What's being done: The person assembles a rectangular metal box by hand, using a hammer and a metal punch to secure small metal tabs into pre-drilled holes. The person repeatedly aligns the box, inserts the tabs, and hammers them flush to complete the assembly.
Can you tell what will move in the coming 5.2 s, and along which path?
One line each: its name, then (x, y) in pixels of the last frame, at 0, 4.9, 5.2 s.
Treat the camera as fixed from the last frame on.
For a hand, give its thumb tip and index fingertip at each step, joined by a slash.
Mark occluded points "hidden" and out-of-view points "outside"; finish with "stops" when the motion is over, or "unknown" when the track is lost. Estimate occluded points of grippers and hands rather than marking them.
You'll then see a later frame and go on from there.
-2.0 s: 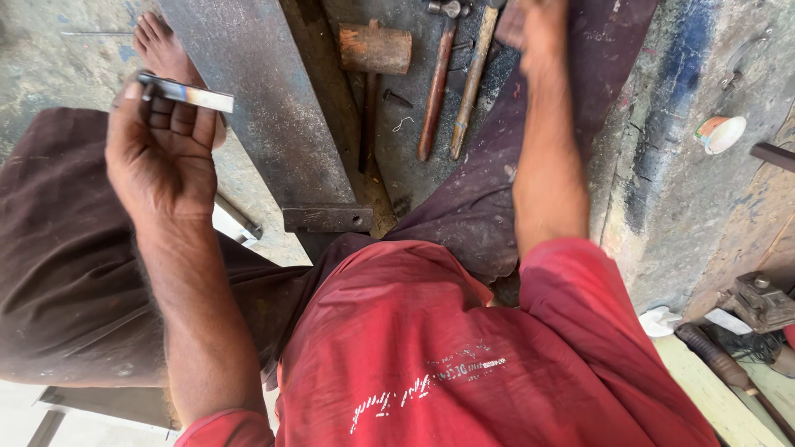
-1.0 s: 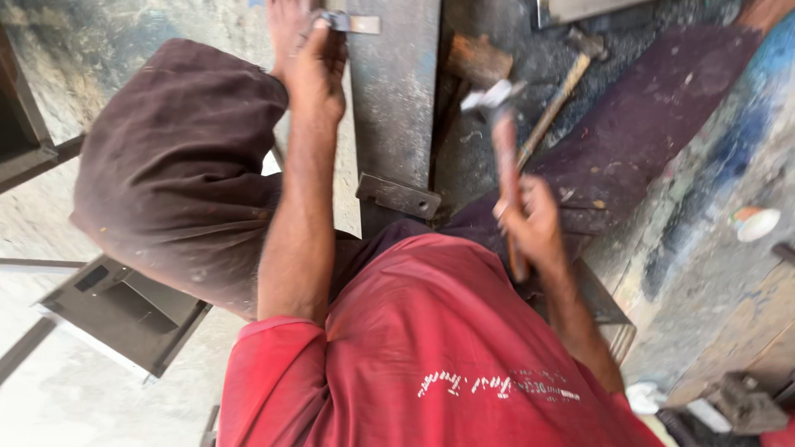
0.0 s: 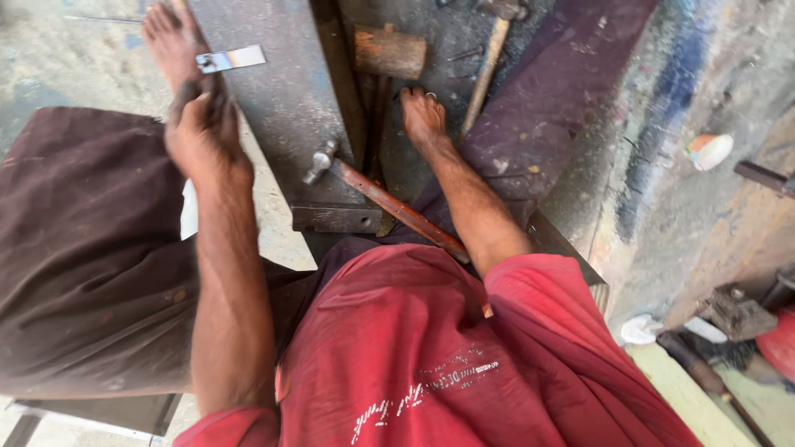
ball-peen hammer with red handle: (379, 199) (398, 170) (403, 116)
right hand: (401, 95)/(398, 85) (397, 203)/(398, 182) (410, 197)/(412, 159)

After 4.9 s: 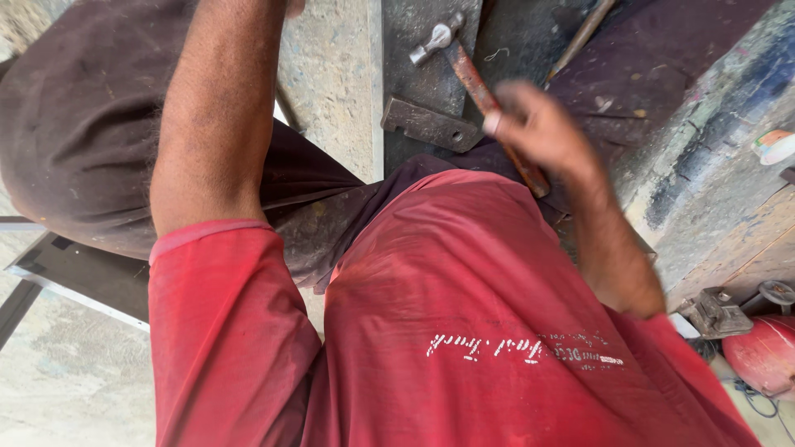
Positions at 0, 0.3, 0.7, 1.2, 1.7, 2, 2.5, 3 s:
ball-peen hammer with red handle: (478, 93) (517, 30) outside outside outside outside outside (558, 9)
right hand: (493, 119)/(496, 97) (521, 110)/(534, 68) (600, 61)/outside (601, 35)/outside (588, 27)/outside (530, 16)/outside (530, 37)/outside (534, 89)/(569, 38)

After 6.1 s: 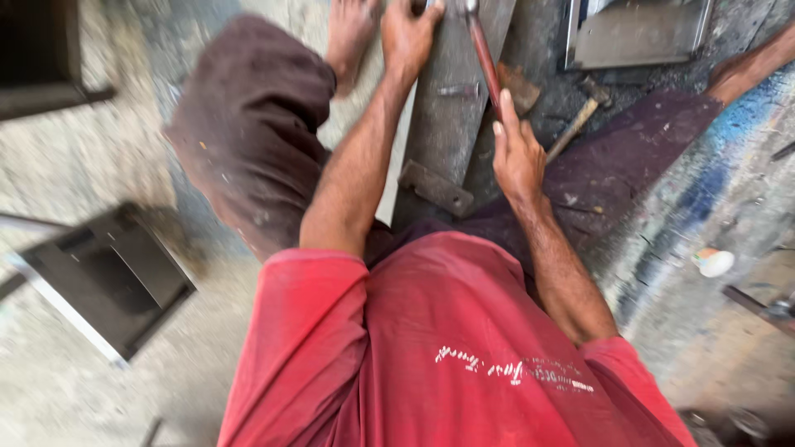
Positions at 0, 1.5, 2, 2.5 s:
ball-peen hammer with red handle: (484, 62) (485, 182) stops
left hand: outside (390, 23)/(393, 24) (403, 32)/(390, 33) (420, 44)/(414, 43)
right hand: (500, 124)/(509, 88) (678, 231)/(677, 228) unknown

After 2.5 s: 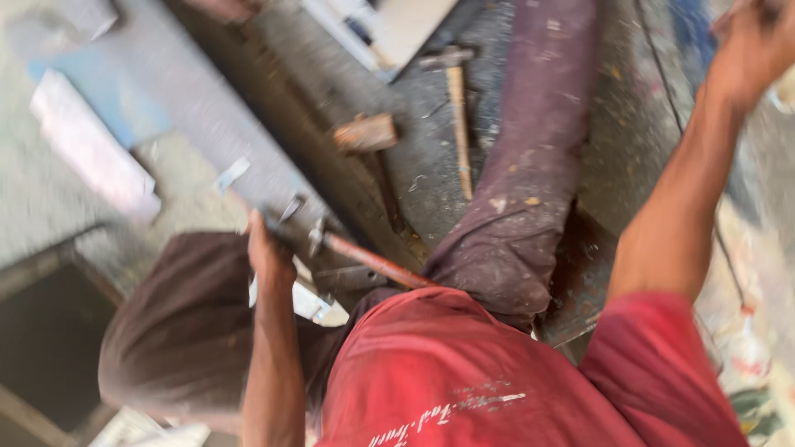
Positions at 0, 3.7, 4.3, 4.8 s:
small flat metal tab: (232, 174) hidden (179, 143) (299, 144)

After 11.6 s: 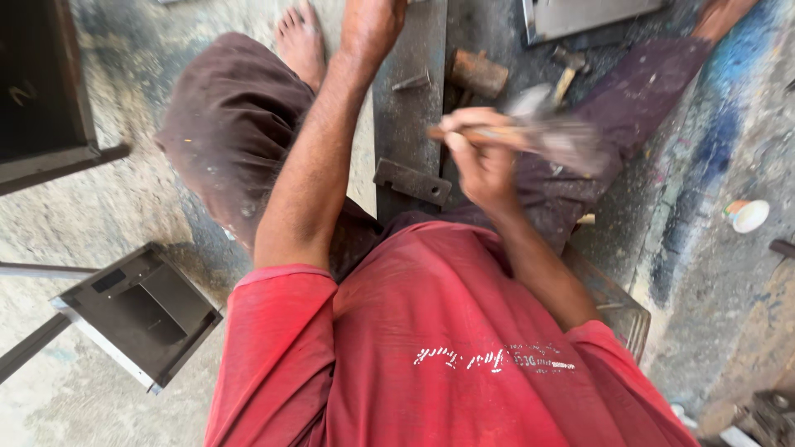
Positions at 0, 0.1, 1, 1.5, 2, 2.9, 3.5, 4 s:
ball-peen hammer with red handle: (515, 134) (486, 111) (485, 4) outside (458, 13) outside outside outside
right hand: (451, 138)/(454, 126) (436, 119)/(440, 105) (510, 108)/(525, 50) (507, 107)/(520, 51) (486, 106)/(500, 44) (506, 109)/(527, 51) (505, 107)/(527, 52) (508, 100)/(540, 39)

